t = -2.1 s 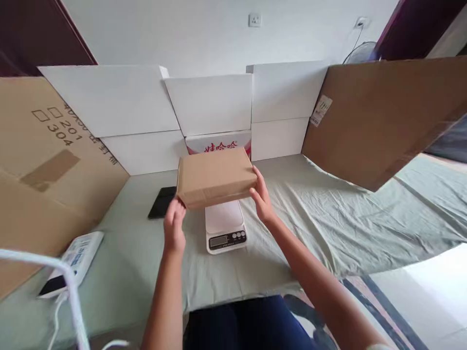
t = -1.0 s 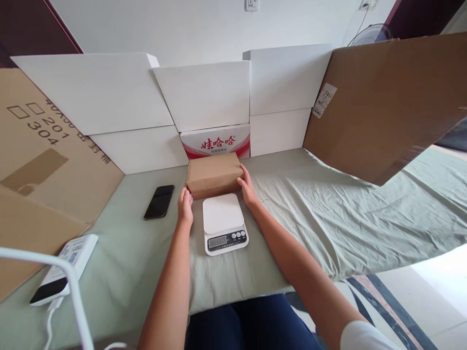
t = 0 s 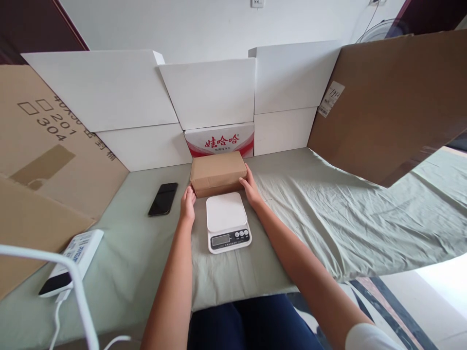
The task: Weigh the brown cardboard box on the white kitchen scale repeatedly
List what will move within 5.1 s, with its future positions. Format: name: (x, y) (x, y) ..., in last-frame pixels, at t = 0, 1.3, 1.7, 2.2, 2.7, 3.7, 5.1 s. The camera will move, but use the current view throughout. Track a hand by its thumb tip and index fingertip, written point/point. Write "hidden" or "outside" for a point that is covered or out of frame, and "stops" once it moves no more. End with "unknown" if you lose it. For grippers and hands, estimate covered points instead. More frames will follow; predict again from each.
small brown cardboard box: (218, 173) (222, 195) (223, 195) (222, 195) (223, 196) (221, 163) (220, 173)
left hand: (189, 185)/(194, 181) (180, 235)/(183, 216) (182, 234)/(184, 216) (171, 229)/(171, 209) (179, 233)/(184, 212) unknown
right hand: (240, 177)/(243, 162) (257, 212)/(258, 188) (258, 212)/(259, 188) (268, 200)/(272, 179) (264, 206)/(263, 184) (251, 176)/(253, 159) (245, 176)/(247, 164)

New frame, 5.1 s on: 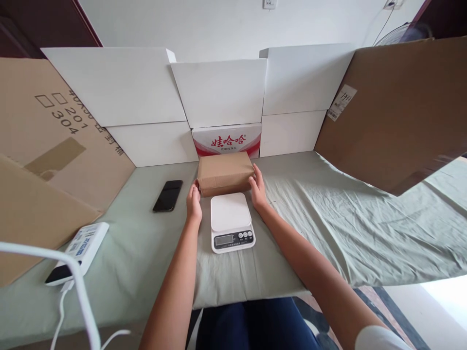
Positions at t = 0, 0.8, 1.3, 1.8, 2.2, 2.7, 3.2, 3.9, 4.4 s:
small brown cardboard box: (225, 173) (225, 173) (227, 174) (231, 195) stops
left hand: (195, 185)/(198, 179) (197, 186)/(200, 181) (196, 200)/(196, 186) (192, 228)/(191, 211) (191, 227)/(189, 212) (183, 226)/(182, 210) (174, 227)/(175, 209) (184, 225)/(186, 208) (185, 224)/(187, 209)
right hand: (251, 177)/(253, 165) (246, 178)/(251, 164) (252, 194)/(264, 172) (263, 215)/(269, 190) (263, 215)/(266, 190) (272, 206)/(276, 183) (280, 192)/(274, 185) (274, 197)/(268, 187) (271, 199)/(265, 188)

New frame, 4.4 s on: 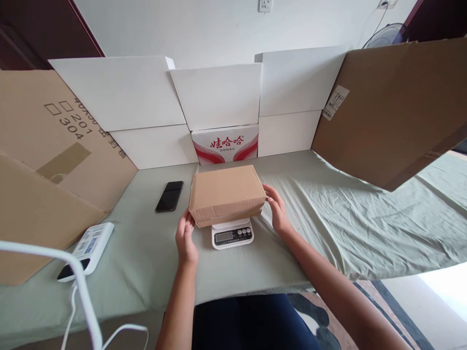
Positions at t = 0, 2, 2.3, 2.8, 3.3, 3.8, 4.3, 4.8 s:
small brown cardboard box: (227, 194) (223, 173) (223, 174) (223, 173) (224, 173) (223, 168) (228, 195) (227, 195)
right hand: (267, 196)/(262, 187) (247, 176)/(251, 164) (252, 174)/(257, 164) (249, 175)/(251, 166) (247, 176)/(248, 166) (245, 181)/(253, 164) (260, 213)/(270, 190) (260, 210)/(266, 188)

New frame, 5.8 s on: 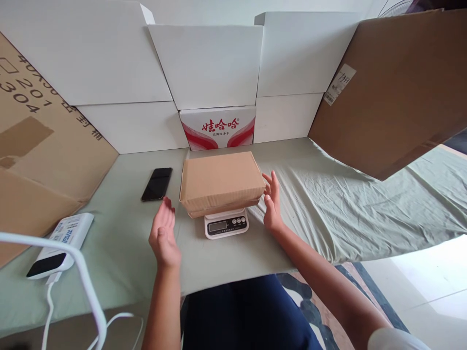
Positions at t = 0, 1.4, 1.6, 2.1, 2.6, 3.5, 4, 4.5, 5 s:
small brown cardboard box: (222, 184) (222, 184) (222, 184) (219, 181) (215, 157) (218, 160) (218, 160) (217, 152) (222, 183)
left hand: (161, 225)/(165, 201) (180, 220)/(181, 201) (181, 220)/(182, 201) (179, 217)/(180, 200) (187, 173)/(190, 171) (172, 173)/(177, 166) (188, 174)/(194, 170) (184, 182)/(185, 170) (182, 221)/(186, 202)
right hand: (267, 195)/(272, 172) (262, 195)/(262, 173) (262, 195)/(262, 173) (260, 194)/(259, 172) (243, 163)/(244, 149) (248, 163)/(250, 153) (239, 166)/(245, 151) (243, 174)/(254, 151) (254, 202)/(263, 176)

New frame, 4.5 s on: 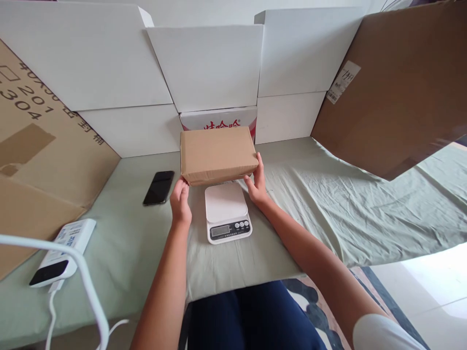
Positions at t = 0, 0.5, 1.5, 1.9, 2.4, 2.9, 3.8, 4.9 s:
small brown cardboard box: (218, 156) (224, 187) (224, 186) (224, 186) (223, 186) (223, 187) (219, 163) (219, 163)
left hand: (186, 187)/(186, 174) (184, 227)/(188, 207) (182, 226)/(183, 206) (179, 226)/(178, 206) (181, 226)/(180, 206) (188, 226)/(188, 206) (191, 178)/(195, 175) (159, 180)/(166, 172)
right hand: (246, 177)/(257, 153) (258, 206)/(266, 179) (260, 203)/(266, 177) (263, 200)/(269, 176) (260, 201)/(266, 177) (257, 202)/(264, 177) (241, 169)/(247, 152) (263, 163)/(272, 152)

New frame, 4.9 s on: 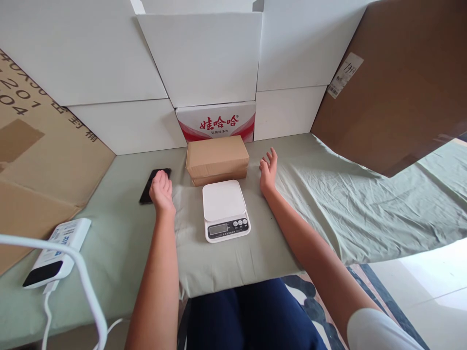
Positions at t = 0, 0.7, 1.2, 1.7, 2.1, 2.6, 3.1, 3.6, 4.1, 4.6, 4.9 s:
small brown cardboard box: (217, 160) (217, 160) (217, 160) (217, 160) (216, 154) (221, 181) stops
left hand: (155, 177)/(162, 169) (162, 177)/(170, 169) (170, 175)/(176, 169) (182, 175)/(187, 169) (183, 179)/(188, 170) (178, 225)/(182, 204) (177, 226)/(180, 205) (163, 227)/(167, 203) (164, 227)/(169, 204) (166, 227)/(171, 204) (169, 226)/(174, 204)
right hand: (262, 160)/(271, 148) (260, 161)/(266, 149) (259, 161)/(263, 149) (250, 163)/(252, 150) (246, 168)/(250, 147) (257, 201)/(263, 174) (257, 201)/(262, 175) (273, 190)/(280, 166) (269, 191)/(271, 169) (267, 193)/(265, 171) (265, 194)/(262, 172)

